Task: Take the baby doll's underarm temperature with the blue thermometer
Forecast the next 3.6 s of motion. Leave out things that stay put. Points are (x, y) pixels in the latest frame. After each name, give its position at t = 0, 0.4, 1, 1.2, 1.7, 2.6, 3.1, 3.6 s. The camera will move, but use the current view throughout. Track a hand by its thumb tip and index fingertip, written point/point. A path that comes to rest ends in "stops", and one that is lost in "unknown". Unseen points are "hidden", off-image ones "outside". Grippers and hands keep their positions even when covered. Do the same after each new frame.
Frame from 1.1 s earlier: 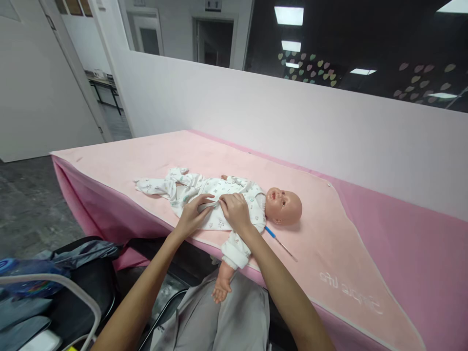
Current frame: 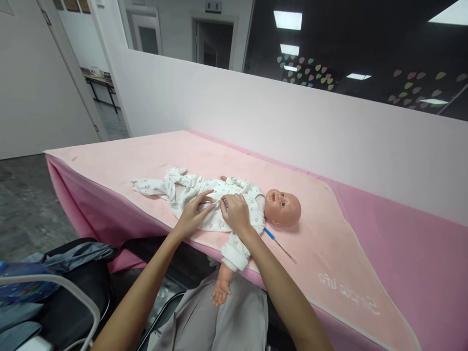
left hand: (215, 205)/(214, 191) (215, 206)/(218, 200) (218, 208)/(218, 206) (217, 207)/(217, 205) (218, 209)/(217, 208) (203, 208)/(203, 202) unknown
right hand: (222, 201)/(222, 203) (220, 202)/(221, 203) (222, 202)/(221, 204) (224, 202)/(221, 202) (226, 202)/(221, 201) (233, 198)/(227, 194) (232, 199)/(226, 197) (231, 202)/(228, 201)

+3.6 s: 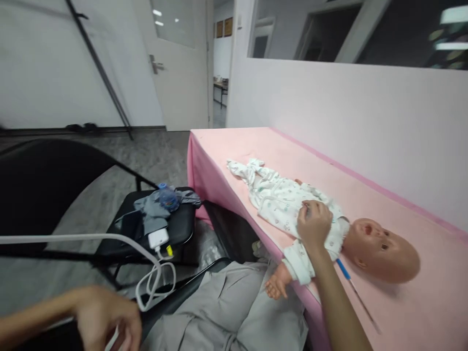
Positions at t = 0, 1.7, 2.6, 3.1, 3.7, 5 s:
blue thermometer: (357, 293) (357, 293) (357, 293) (357, 293) (418, 289) (416, 213)
left hand: (154, 257)/(152, 251) (144, 218)/(121, 222) (153, 203)/(151, 200) unknown

